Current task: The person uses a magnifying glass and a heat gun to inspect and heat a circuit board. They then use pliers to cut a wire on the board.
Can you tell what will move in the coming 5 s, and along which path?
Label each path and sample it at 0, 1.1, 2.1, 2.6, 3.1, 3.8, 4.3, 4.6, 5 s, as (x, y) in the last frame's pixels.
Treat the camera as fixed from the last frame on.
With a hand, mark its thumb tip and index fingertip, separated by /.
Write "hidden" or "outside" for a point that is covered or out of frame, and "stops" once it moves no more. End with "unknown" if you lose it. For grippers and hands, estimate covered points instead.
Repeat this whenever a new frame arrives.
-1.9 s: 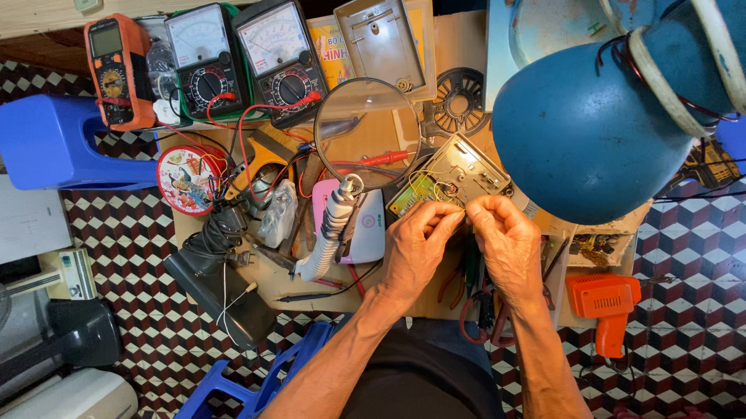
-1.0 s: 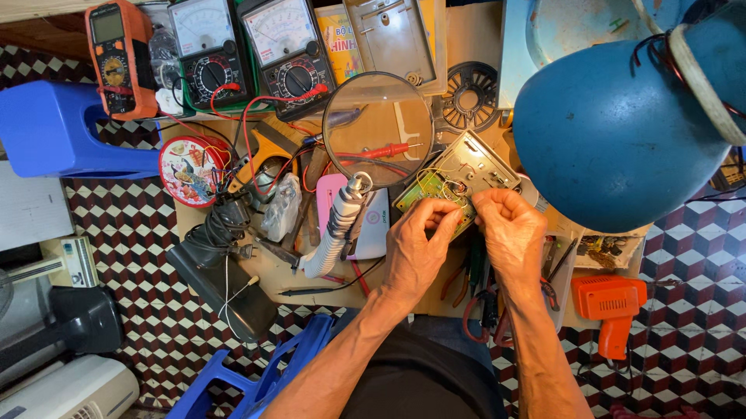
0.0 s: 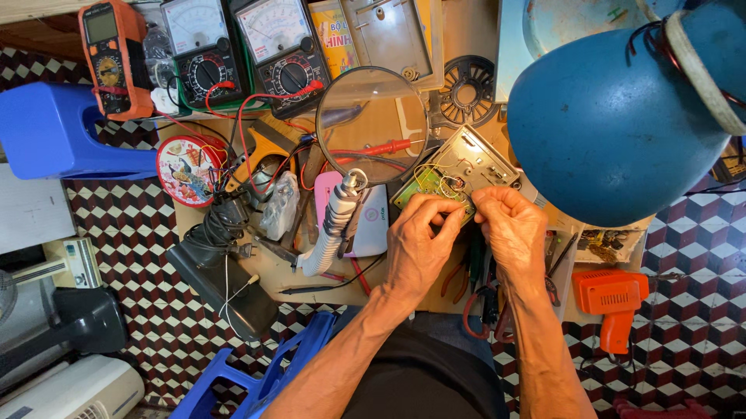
red-handled scissors: (487, 296) (487, 296) (487, 296) (487, 296) (487, 296) (511, 296) (504, 290) (510, 324) (514, 273)
left hand: (459, 215)/(457, 207) (447, 219)/(450, 201) (473, 200)/(476, 189) (477, 197)/(474, 192) (480, 198)/(479, 194) (486, 200)/(486, 195) (475, 196)/(472, 192) stops
right hand: (477, 194)/(474, 197) (500, 198)/(487, 199) (486, 199)/(478, 201) (498, 192)/(483, 195) (492, 189)/(487, 196) (518, 319)/(545, 314) (484, 316)/(517, 308) (511, 347)/(521, 329) (491, 292)/(522, 290)

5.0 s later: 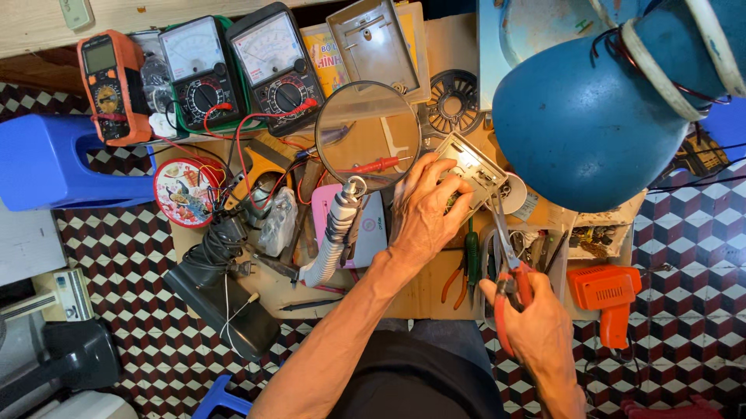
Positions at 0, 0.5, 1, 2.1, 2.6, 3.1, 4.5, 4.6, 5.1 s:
red-handled scissors: (511, 271) (498, 258) (498, 258) (497, 255) (498, 256) (501, 256) (497, 259) stops
right hand: (490, 291)/(520, 288) (475, 277)/(505, 274) (473, 277)/(500, 281) (474, 276)/(498, 276) (473, 277)/(498, 271) (474, 278)/(502, 269) (475, 278)/(502, 279) (474, 279)/(502, 280) (473, 279)/(497, 284)

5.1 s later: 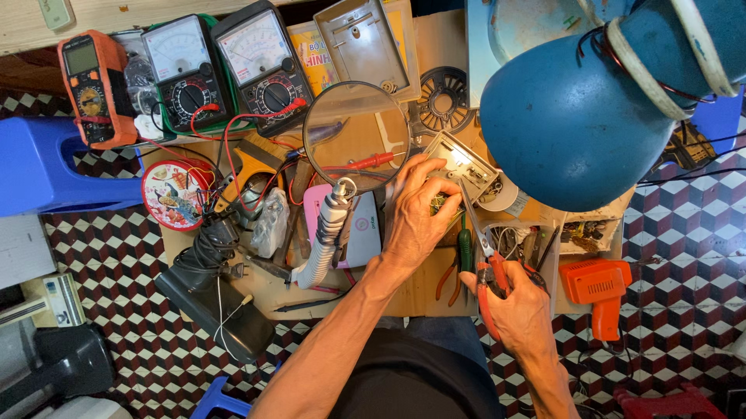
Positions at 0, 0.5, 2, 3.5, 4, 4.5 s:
red-handled scissors: (488, 258) (486, 258) (489, 259) (481, 300) stops
right hand: (466, 278)/(490, 281) (463, 277)/(487, 276) (466, 277)/(487, 278) (477, 192)/(481, 177) (469, 188)/(479, 178) (478, 186)/(483, 180)

